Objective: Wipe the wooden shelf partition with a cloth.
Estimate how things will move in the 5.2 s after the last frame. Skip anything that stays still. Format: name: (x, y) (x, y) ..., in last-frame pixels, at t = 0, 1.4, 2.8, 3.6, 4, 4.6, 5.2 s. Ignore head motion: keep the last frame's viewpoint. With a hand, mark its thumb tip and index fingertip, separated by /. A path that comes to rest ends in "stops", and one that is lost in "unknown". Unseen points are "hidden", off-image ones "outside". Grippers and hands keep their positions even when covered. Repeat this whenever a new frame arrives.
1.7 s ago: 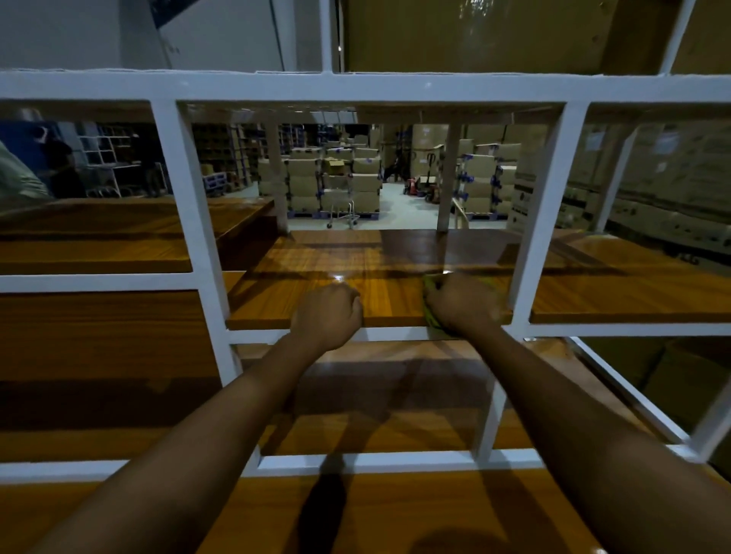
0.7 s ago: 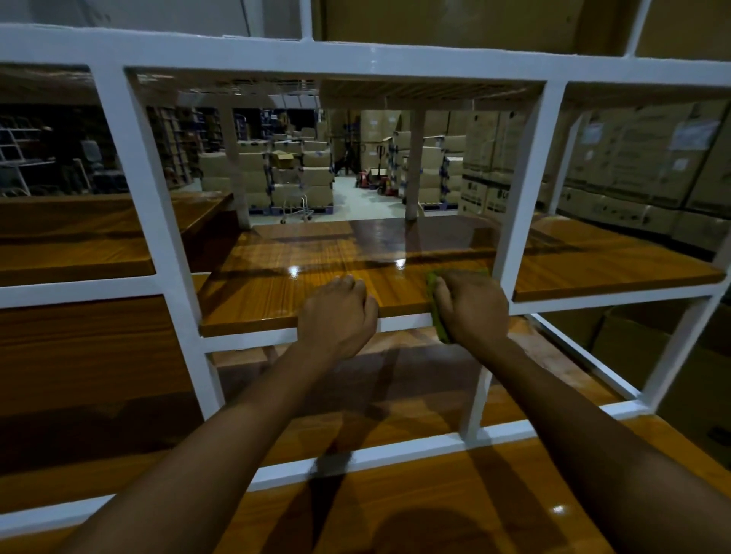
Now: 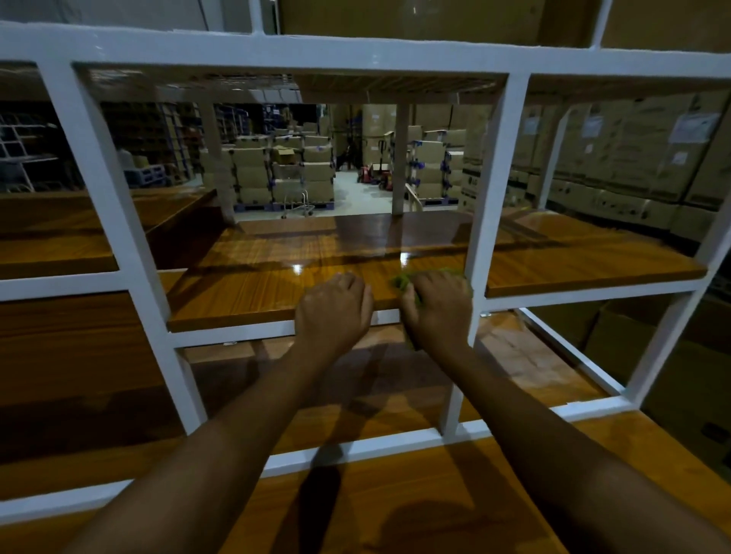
green cloth: (429, 299) (517, 290) (533, 280) (525, 267) (575, 275) (567, 272) (574, 272)
left hand: (366, 287)/(353, 298) (464, 317)/(487, 273) (507, 303)/(487, 291) (536, 284)/(510, 287) (528, 284)/(501, 288) (555, 269)/(515, 251) (561, 256)/(538, 283)
right hand: (412, 285)/(411, 290) (499, 288)/(492, 269) (520, 261)/(504, 257) (504, 263)/(502, 275) (563, 262)/(554, 272) (560, 261)/(550, 271) (559, 267)/(554, 273)

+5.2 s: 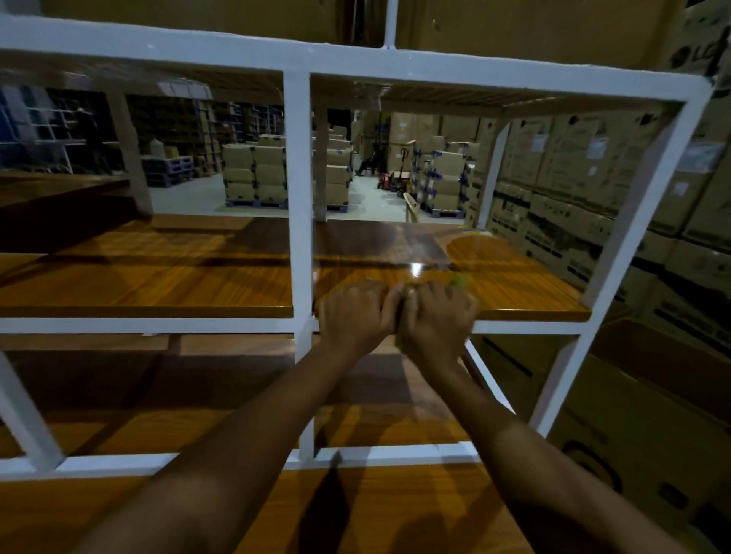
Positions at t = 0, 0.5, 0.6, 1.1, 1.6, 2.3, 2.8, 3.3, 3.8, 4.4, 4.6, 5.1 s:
green cloth: (434, 299) (454, 302) (428, 296) (483, 298) (519, 305) (493, 299) (499, 304) (526, 308) (539, 302) (520, 301) (511, 281) (482, 270)
left hand: (396, 280)/(386, 306) (403, 279)/(389, 297) (400, 274)/(394, 289) (424, 287)/(411, 302) (433, 282)/(417, 299) (474, 285)/(447, 305) (478, 276)/(455, 295) (479, 284)/(464, 301) (472, 286)/(457, 300) (479, 280)/(456, 292) (478, 276)/(456, 289) (471, 273)/(451, 276)
right hand: (415, 292)/(417, 298) (429, 283)/(428, 290) (403, 284)/(404, 295) (471, 282)/(465, 296) (509, 289)/(503, 299) (474, 289)/(469, 292) (485, 287)/(473, 294) (511, 301)/(506, 296) (518, 285)/(512, 287) (500, 281)/(491, 271) (486, 271)/(485, 261) (463, 260)/(460, 251)

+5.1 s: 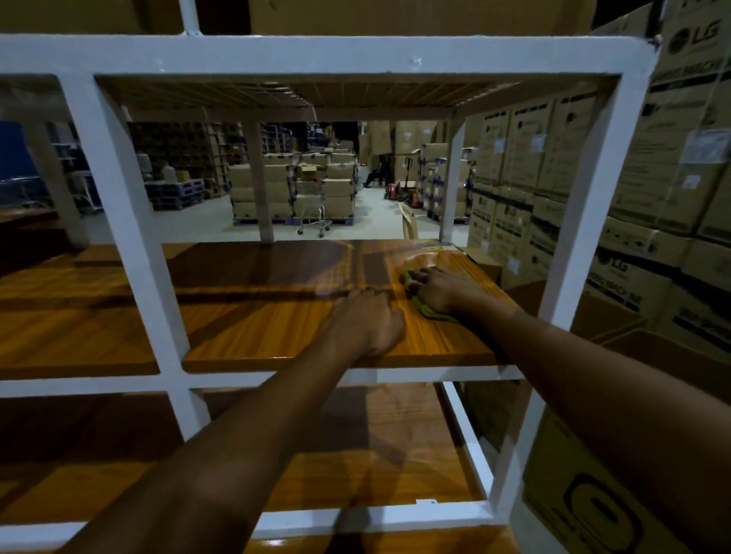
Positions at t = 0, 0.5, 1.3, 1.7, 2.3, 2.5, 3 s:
green cloth: (432, 295) (431, 279) (461, 339) (448, 342) (421, 353) (454, 360) (382, 356)
left hand: (400, 303)/(386, 306) (403, 306)/(388, 318) (395, 307)/(386, 330) (389, 337)/(375, 350) (338, 352)/(317, 337) (307, 382)/(304, 330) (210, 419)/(239, 335)
right hand: (406, 284)/(409, 272) (425, 289)/(425, 278) (432, 333)/(429, 337) (432, 332)/(426, 338) (388, 348)/(391, 342) (433, 350)/(437, 339) (345, 366)/(347, 348)

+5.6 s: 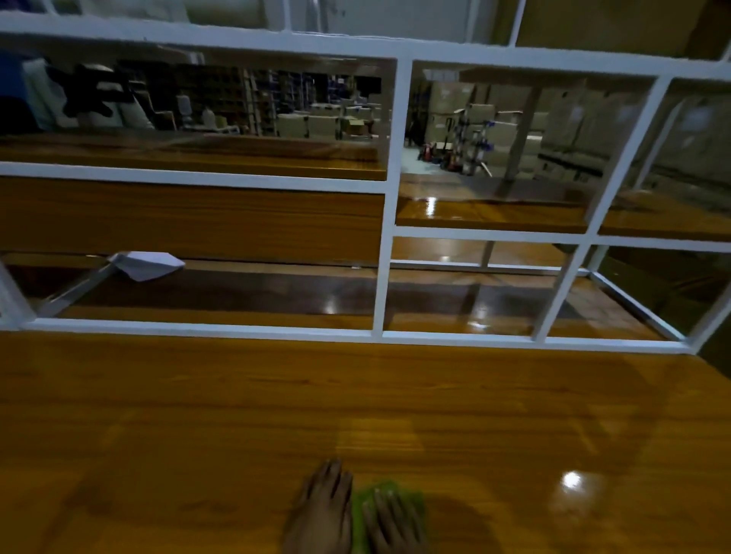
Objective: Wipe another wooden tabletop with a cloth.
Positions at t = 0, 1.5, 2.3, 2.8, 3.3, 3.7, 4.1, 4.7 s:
green cloth: (388, 514) outside outside (307, 553) outside outside (308, 544) (319, 498)
left hand: (283, 539)/outside outside/(240, 519) (224, 553)/(214, 526) (229, 541)/(214, 501) (217, 542)/(210, 514) (214, 541)/(208, 523) (222, 541)/(204, 516) (223, 500)/(209, 477)
right hand: (372, 483)/(384, 439) outside/(315, 529) outside/(318, 509) outside/(294, 508) outside/(256, 519) outside/(332, 524) (271, 549)/(296, 497) (289, 506)/(307, 462)

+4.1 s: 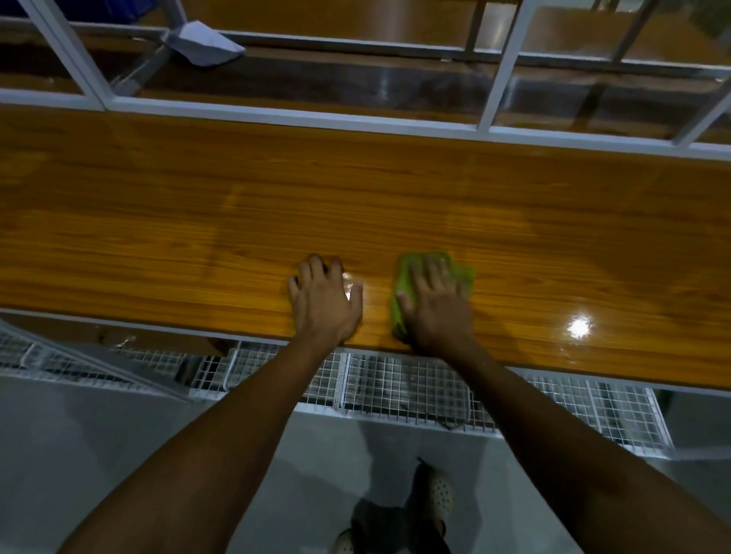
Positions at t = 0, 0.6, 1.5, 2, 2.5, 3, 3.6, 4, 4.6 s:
green cloth: (431, 290) (437, 260) (456, 219) (446, 224) (393, 223) (411, 201) (442, 183) (449, 179) (386, 181)
left hand: (356, 280)/(333, 265) (349, 254)/(330, 239) (339, 251)/(323, 242) (349, 254)/(330, 236) (354, 228)/(340, 209) (356, 207)/(343, 208) (374, 211)/(360, 191) (364, 186)/(343, 176) (361, 182)/(343, 184)
right hand: (401, 289)/(415, 258) (412, 262)/(422, 234) (432, 219)/(448, 204) (422, 224)/(430, 202) (374, 226)/(373, 204) (389, 199)/(394, 178) (418, 180)/(429, 161) (427, 177)/(435, 158) (364, 181)/(366, 160)

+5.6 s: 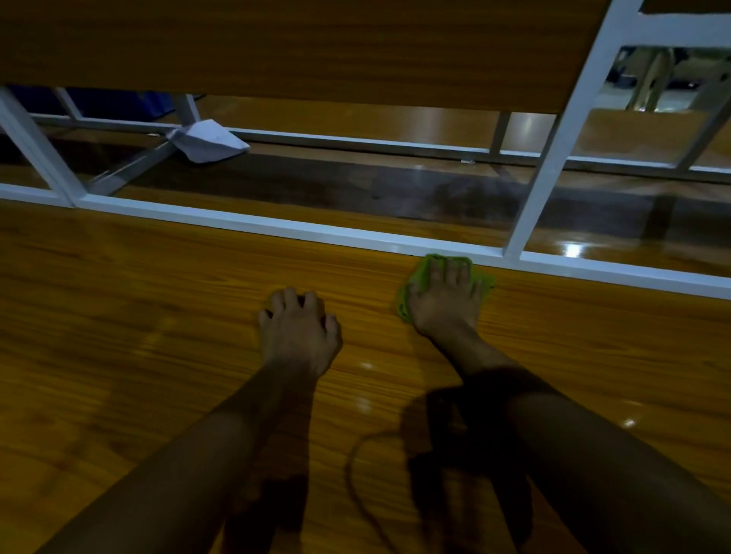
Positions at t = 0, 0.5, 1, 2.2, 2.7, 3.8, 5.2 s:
green cloth: (443, 287) (385, 292) (349, 278) (350, 271) (287, 277) (287, 309) (216, 382)
left hand: (332, 313)/(309, 303) (316, 307)/(296, 302) (310, 303)/(292, 286) (211, 313)/(216, 278) (185, 316)/(193, 290) (148, 338)/(155, 308) (79, 438)/(108, 385)
right hand: (416, 281)/(440, 258) (355, 291)/(371, 264) (317, 282)/(331, 254) (319, 263)/(353, 249) (257, 275)/(285, 252) (253, 301)/(288, 277) (180, 377)/(222, 343)

